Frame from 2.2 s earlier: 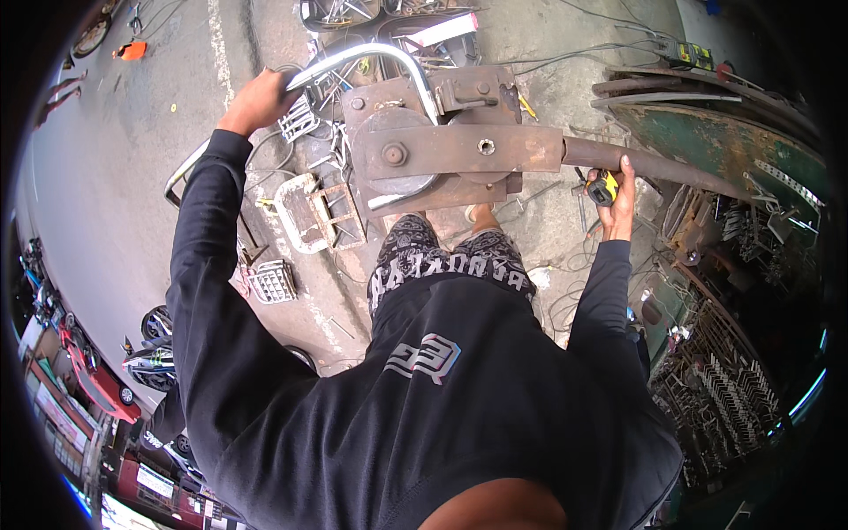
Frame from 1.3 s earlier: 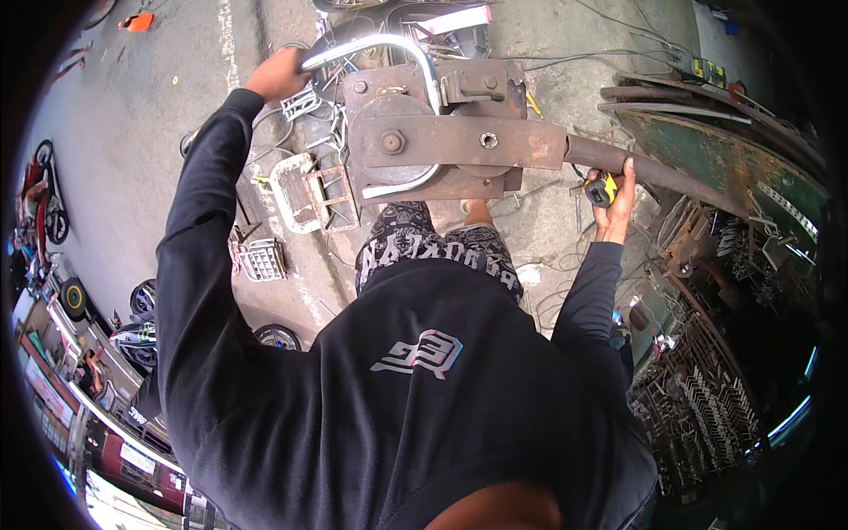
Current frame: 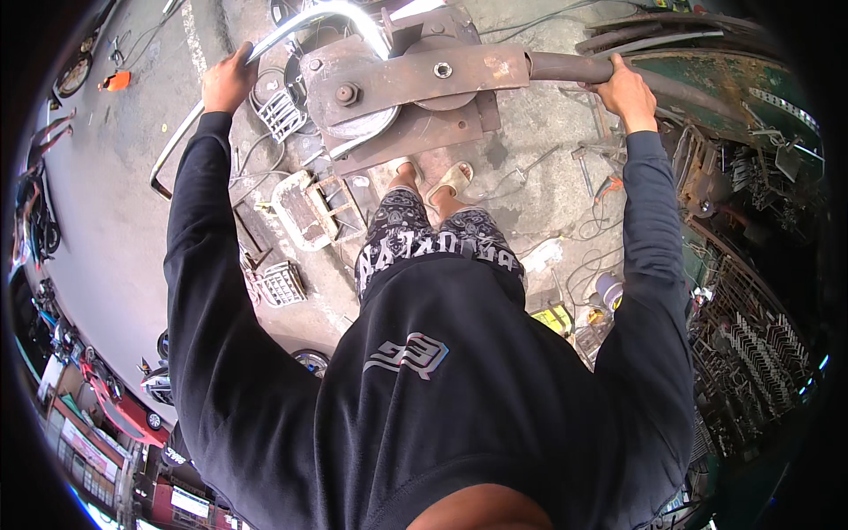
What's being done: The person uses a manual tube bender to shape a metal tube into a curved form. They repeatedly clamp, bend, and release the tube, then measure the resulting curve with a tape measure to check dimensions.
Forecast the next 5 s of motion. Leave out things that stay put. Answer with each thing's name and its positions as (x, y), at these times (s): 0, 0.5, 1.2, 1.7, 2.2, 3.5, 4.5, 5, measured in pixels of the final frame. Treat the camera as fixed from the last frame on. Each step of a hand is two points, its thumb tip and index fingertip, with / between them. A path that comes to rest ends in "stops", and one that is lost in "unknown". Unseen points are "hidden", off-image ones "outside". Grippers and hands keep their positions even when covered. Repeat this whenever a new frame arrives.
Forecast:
bent chrome metal tube: (256, 52) (253, 49) (265, 43) (264, 20) (250, 22) (245, 38) stops
long rusty tube bender lever: (551, 66) (546, 59) (539, 178) (448, 229) (417, 272) (439, 324) (422, 338) (426, 321)
yellow and black tape measure: hidden hidden (580, 261) (498, 348) (433, 404) (458, 399) (453, 392) (451, 388)
left hand: (255, 56)/(250, 49) (251, 50)/(248, 40) (267, 44)/(262, 35) (266, 28)/(257, 15) (251, 41)/(241, 20) (459, 413)/(457, 383) (434, 396)/(440, 376) (453, 400)/(454, 376)
right hand: (584, 81)/(611, 53) (579, 77)/(611, 49) (566, 241)/(602, 210) (469, 378)/(490, 366) (408, 392)/(429, 383) (468, 395)/(458, 388) (415, 435)/(408, 426) (438, 416)/(441, 411)

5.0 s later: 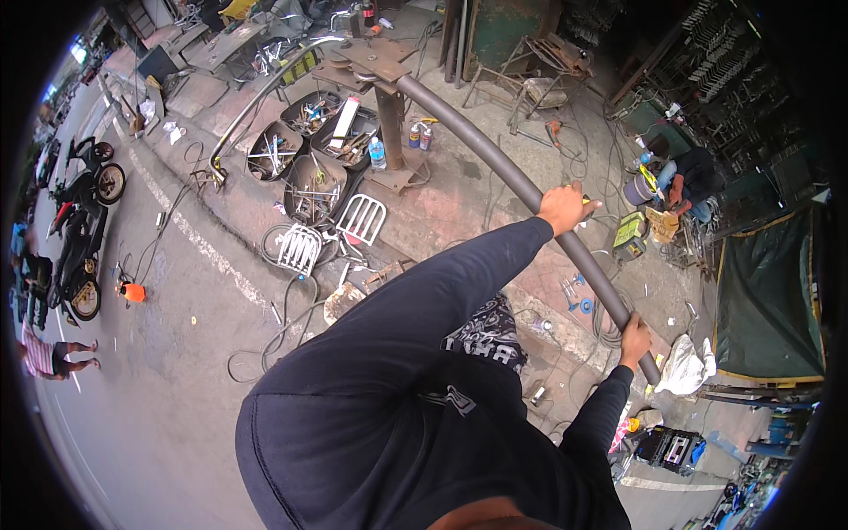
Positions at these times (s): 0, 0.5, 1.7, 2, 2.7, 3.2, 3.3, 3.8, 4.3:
bent chrome metal tube: (269, 83) (269, 83) (270, 113) (281, 136) (334, 141) (289, 127) (255, 104) (332, 7) (318, 49)
long rusty tube bender lever: (493, 155) (502, 85) (436, 35) (448, 37) (415, 33) (419, 3) stops
yellow and black tape measure: (586, 205) (508, 122) (467, 36) (481, 46) (445, 32) (445, 34) (433, 26) outside (407, 22)
left hand: (598, 205)/(575, 197) (514, 112)/(500, 121) (287, 100)/(269, 124) (294, 117)/(287, 149) (337, 123)/(347, 152) (295, 106)/(303, 133) (268, 85)/(278, 108) outside/(336, 5) (337, 40)/(342, 50)
right hand: (634, 309)/(632, 316) (619, 130)/(628, 130) (458, 18)/(457, 30) (474, 27)/(471, 41) (431, 14)/(429, 30) (437, 29)/(428, 37) (426, 21)/(418, 30) outside (410, 23)/(398, 26)

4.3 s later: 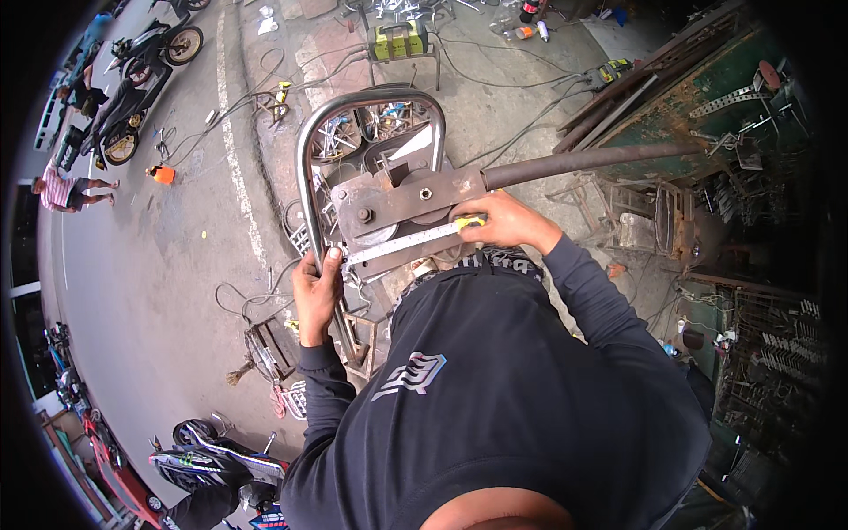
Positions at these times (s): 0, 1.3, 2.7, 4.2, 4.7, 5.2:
bent chrome metal tube: (315, 236) (403, 263) (399, 264) stops
yellow and black tape measure: (470, 223) (573, 187) stops
left hand: (337, 247)/(340, 261) (404, 275)/(412, 296) (399, 279)/(406, 301) stops
right hand: (467, 239)/(459, 214) (560, 186)/(567, 183) (556, 186)/(559, 181) stops

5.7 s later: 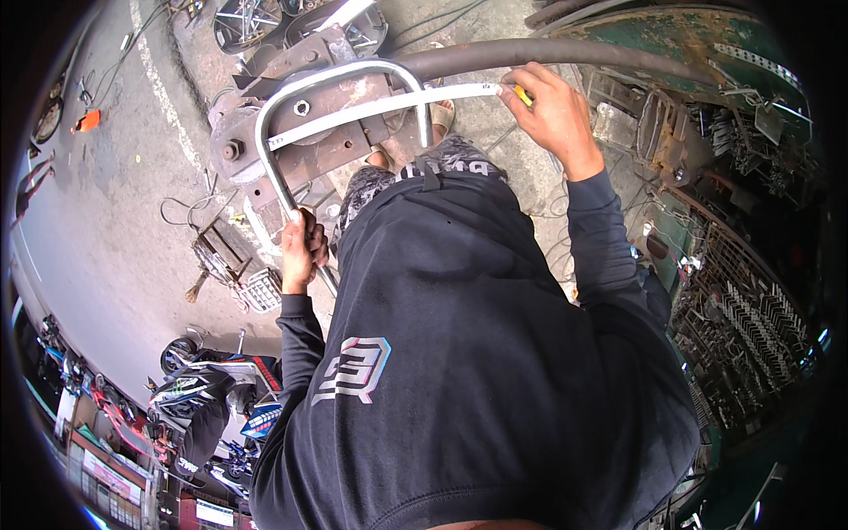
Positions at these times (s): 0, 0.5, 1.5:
yellow and black tape measure: (522, 95) (525, 105) (523, 135)
right hand: (505, 90)/(512, 82) (507, 101)/(514, 93) (508, 133)/(512, 126)

